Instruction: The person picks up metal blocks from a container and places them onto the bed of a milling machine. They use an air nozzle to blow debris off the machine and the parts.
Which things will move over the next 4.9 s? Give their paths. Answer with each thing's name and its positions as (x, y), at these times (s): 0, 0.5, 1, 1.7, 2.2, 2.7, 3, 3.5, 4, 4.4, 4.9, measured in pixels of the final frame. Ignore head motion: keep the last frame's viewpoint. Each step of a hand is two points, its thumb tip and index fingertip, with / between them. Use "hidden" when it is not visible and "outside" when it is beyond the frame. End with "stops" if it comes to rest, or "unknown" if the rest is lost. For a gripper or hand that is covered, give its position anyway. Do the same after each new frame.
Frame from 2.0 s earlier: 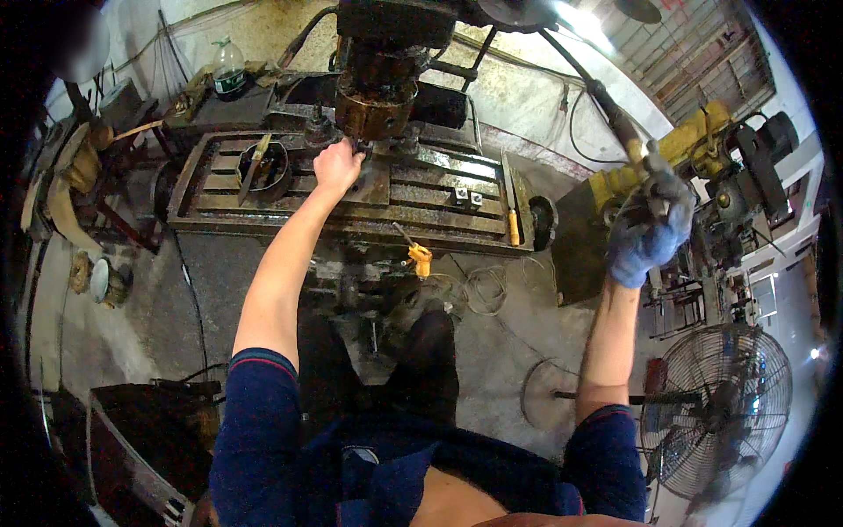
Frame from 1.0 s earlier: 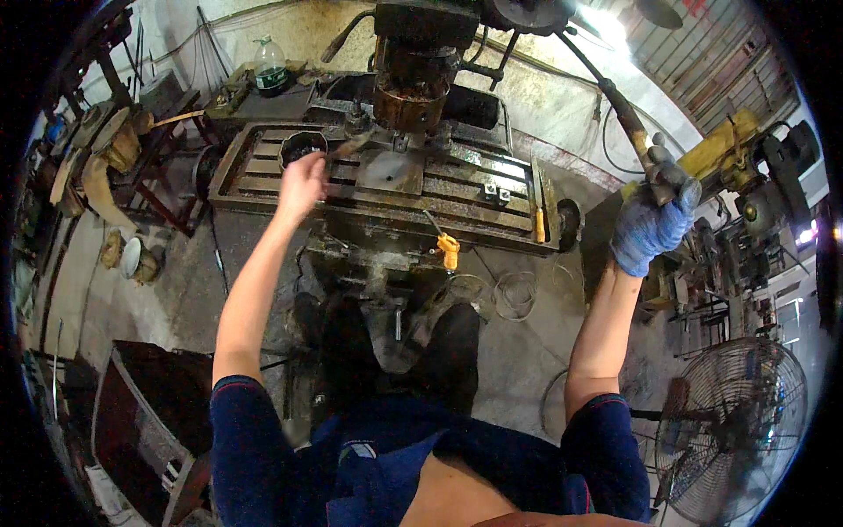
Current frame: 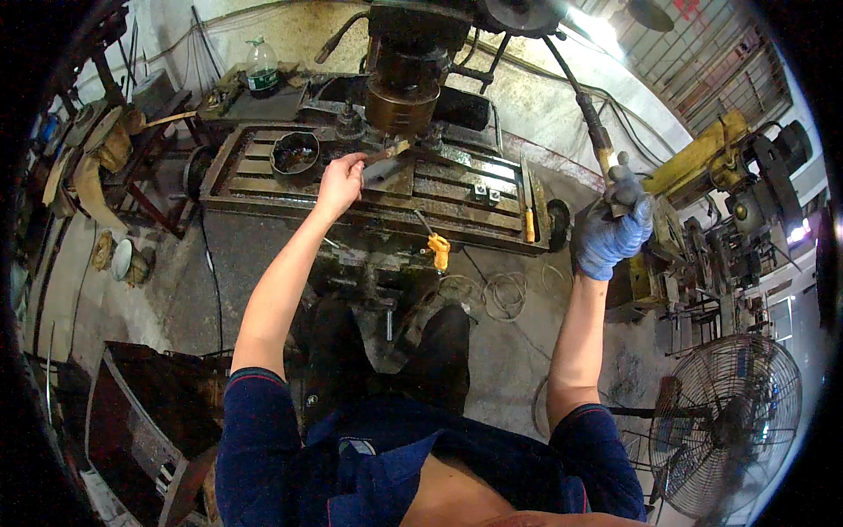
wooden-handled oil brush: (381, 155) (381, 161) (378, 156) (374, 145) (290, 131) (285, 155) stops
yellow air blow gun: (437, 245) (437, 245) (437, 245) (437, 245) (437, 245) (428, 240) (484, 216) (412, 168) (407, 308) (364, 319) (353, 324)
long machine feed lever: (593, 121) (594, 125) (632, 120) hidden hidden (674, 44) stops
small metal block: hidden hidden hidden hidden hidden hidden hidden (264, 264) (349, 274) (274, 296) (152, 477)
left hand: (361, 164)/(367, 158) (359, 171)/(365, 163) (356, 170)/(357, 160) (354, 159)/(356, 149) (276, 155)/(275, 139) (268, 193)/(261, 177) (266, 257)/(261, 243) (268, 270)/(264, 255) (346, 254)/(356, 253) (266, 280)/(274, 268) (152, 471)/(141, 469)
right hand: (648, 201)/(618, 194) (638, 199)/(613, 197) (666, 174)/(648, 157) (739, 114)/(707, 101) (506, 247)/(509, 237) (422, 258)/(427, 255) (466, 242)/(486, 230) (413, 190)/(432, 189) (417, 327)/(444, 321) (383, 346)/(391, 335) (371, 353)/(378, 336)

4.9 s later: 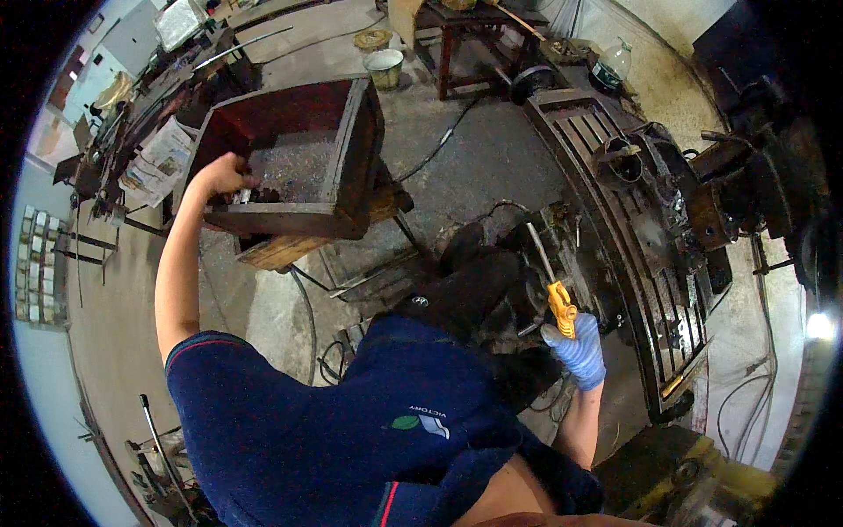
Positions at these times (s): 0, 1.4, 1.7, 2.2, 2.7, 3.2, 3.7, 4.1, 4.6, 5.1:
yellow air blow gun: (560, 302) (582, 270) (607, 293) (647, 326) (646, 304) (634, 313) (623, 324) stops
small metal block: hidden (543, 134) (582, 210) (642, 236) (652, 234) (648, 232) (656, 232) (668, 231) stops
left hand: (256, 179)/(247, 168) (557, 124)/(562, 134) (599, 208)/(596, 209) (637, 242)/(644, 227) (658, 232)/(649, 220) (643, 234)/(651, 227) (652, 235)/(656, 229) (663, 236)/(664, 228) (661, 231)/(659, 222) (660, 230)/(657, 221)
right hand: (542, 331)/(552, 328) (565, 299)/(572, 293) (586, 315)/(600, 293) (625, 341)/(623, 351) (633, 309)/(637, 310) (621, 313)/(624, 314) (608, 347)/(612, 348) (627, 385)/(630, 384) unknown

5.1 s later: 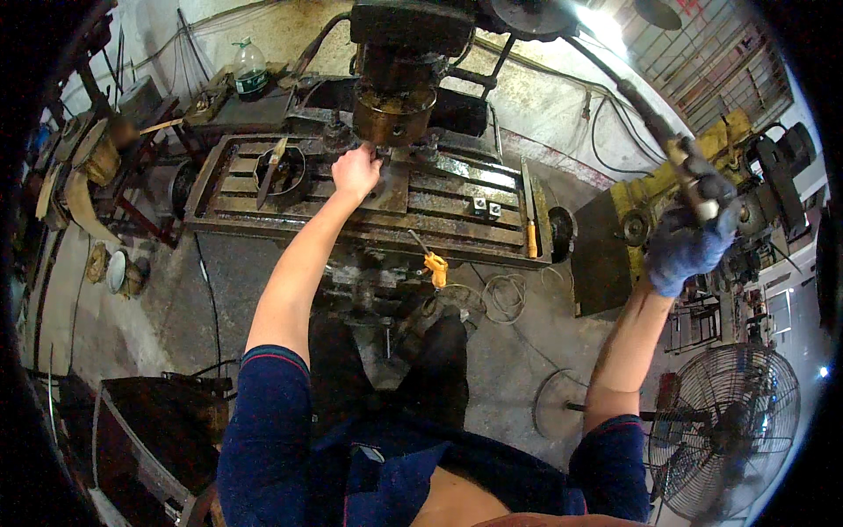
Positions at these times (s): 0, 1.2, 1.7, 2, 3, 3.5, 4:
long machine feed lever: (651, 117) (650, 120) (639, 128) (655, 122) (635, 126) (627, 137) (606, 142)
small metal block: (379, 154) (381, 154) (379, 155) (382, 154) (380, 155) (348, 168) (306, 177)
left hand: (380, 162)/(370, 158) (381, 160)/(369, 151) (378, 159)/(370, 150) (379, 158)/(373, 149) (379, 159)/(368, 149) (353, 176)/(354, 165) (319, 182)/(324, 171)
right hand: (725, 204)/(701, 184) (714, 197)/(696, 178) (705, 208)/(684, 181) (714, 188)/(698, 167) (679, 199)/(674, 182) (662, 207)/(654, 190) (610, 196)/(610, 206)

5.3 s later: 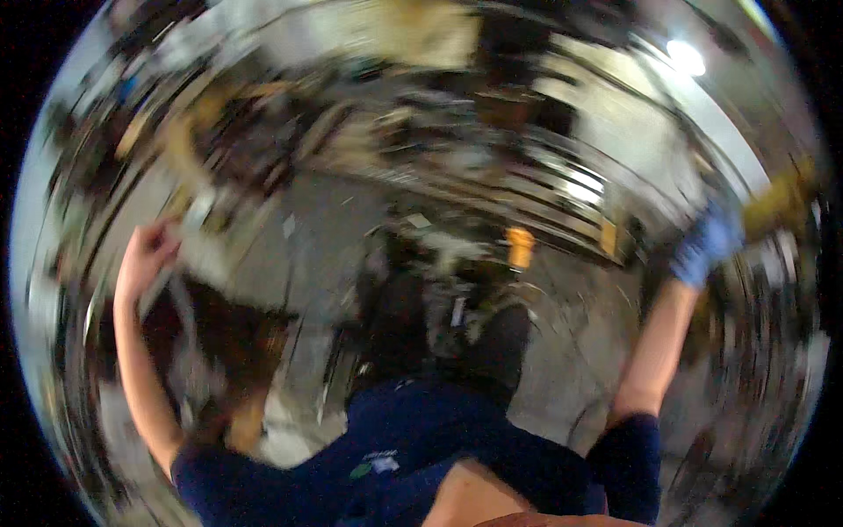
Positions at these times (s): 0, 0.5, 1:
long machine feed lever: (698, 188) (701, 207) (703, 226)
small metal block: (166, 240) (161, 394) hidden
left hand: (172, 240)/(172, 222) (168, 400)/(158, 392) (186, 413)/(179, 411)

